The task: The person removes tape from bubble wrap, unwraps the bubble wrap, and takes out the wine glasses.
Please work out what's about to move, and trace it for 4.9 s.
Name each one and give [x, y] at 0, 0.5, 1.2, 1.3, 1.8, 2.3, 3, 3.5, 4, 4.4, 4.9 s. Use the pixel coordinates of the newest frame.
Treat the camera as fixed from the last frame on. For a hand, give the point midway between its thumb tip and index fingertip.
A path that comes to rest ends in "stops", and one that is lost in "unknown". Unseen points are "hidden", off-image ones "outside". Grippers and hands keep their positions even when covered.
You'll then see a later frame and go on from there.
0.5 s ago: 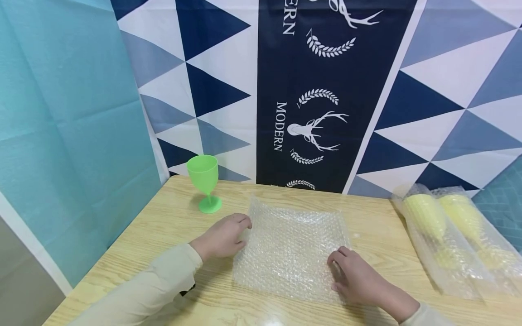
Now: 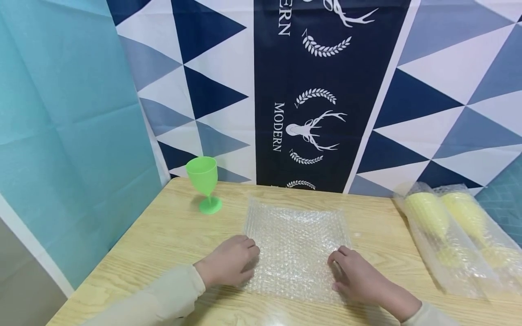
yellow plastic wine glass: [438, 231] [438, 231] [438, 231] [438, 231] [438, 231] [438, 231] [438, 231] [438, 231] [436, 231] [421, 227] [407, 226]
clear bubble wrap sheet: [441, 240] [441, 240] [441, 240] [441, 240] [441, 240] [441, 240] [441, 240] [441, 240] [439, 240] [426, 237] [411, 236]
left hand: [261, 265] [260, 278] stops
right hand: [339, 276] [338, 277] [338, 276] [339, 276] [339, 278] [352, 266] [418, 242] unknown

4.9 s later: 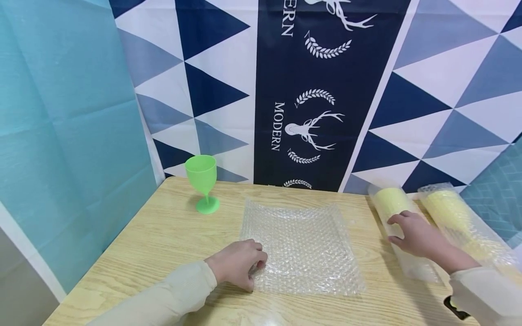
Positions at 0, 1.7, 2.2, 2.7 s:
yellow plastic wine glass: [402, 222] hidden [382, 224] [374, 228]
clear bubble wrap sheet: [406, 231] hidden [387, 232] [379, 236]

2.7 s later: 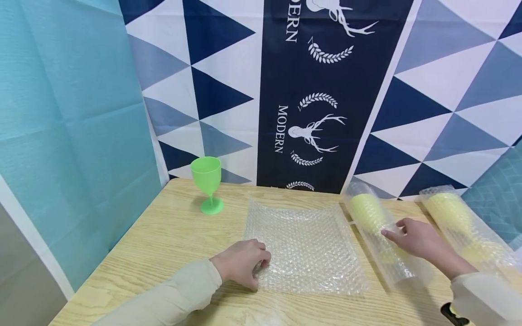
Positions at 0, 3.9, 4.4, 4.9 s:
yellow plastic wine glass: [376, 228] hidden hidden [325, 214]
clear bubble wrap sheet: [381, 236] hidden hidden [329, 222]

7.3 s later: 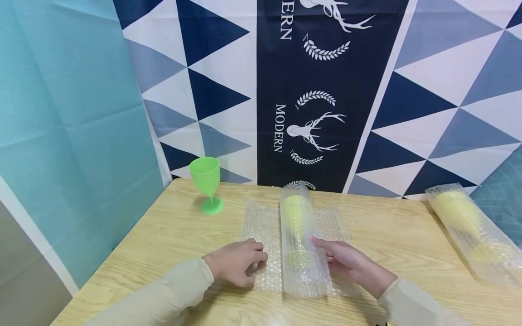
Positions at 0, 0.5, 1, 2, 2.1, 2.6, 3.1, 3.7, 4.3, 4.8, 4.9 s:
left hand: [263, 273] [267, 270] [292, 248] [303, 238] stops
right hand: [316, 244] [317, 246] [318, 247] [318, 246] [318, 247] [331, 237] [326, 217] [309, 205] stops

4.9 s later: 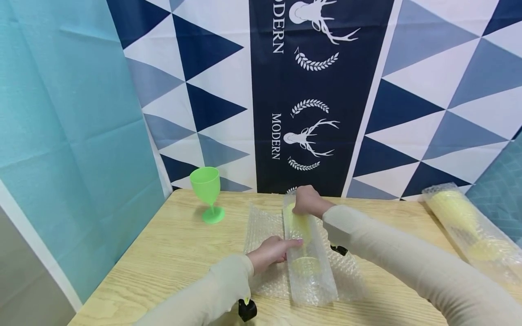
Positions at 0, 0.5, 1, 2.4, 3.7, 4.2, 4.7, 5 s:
clear tape strip: [294, 213] [296, 212] [297, 211] [304, 208] hidden [348, 222] [331, 218] hidden

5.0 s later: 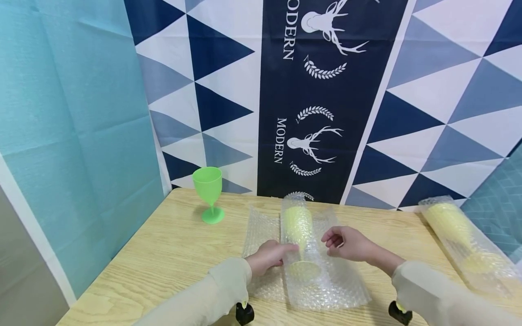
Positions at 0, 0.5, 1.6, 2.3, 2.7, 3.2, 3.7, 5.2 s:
clear bubble wrap sheet: [309, 253] [310, 253] [307, 253] [304, 254] [304, 256] [302, 254] [299, 254] [297, 255]
left hand: [301, 248] [302, 249] [305, 250] [296, 228] [314, 230] [307, 260] [281, 271] [269, 277]
right hand: [335, 250] [352, 272] [346, 294] stops

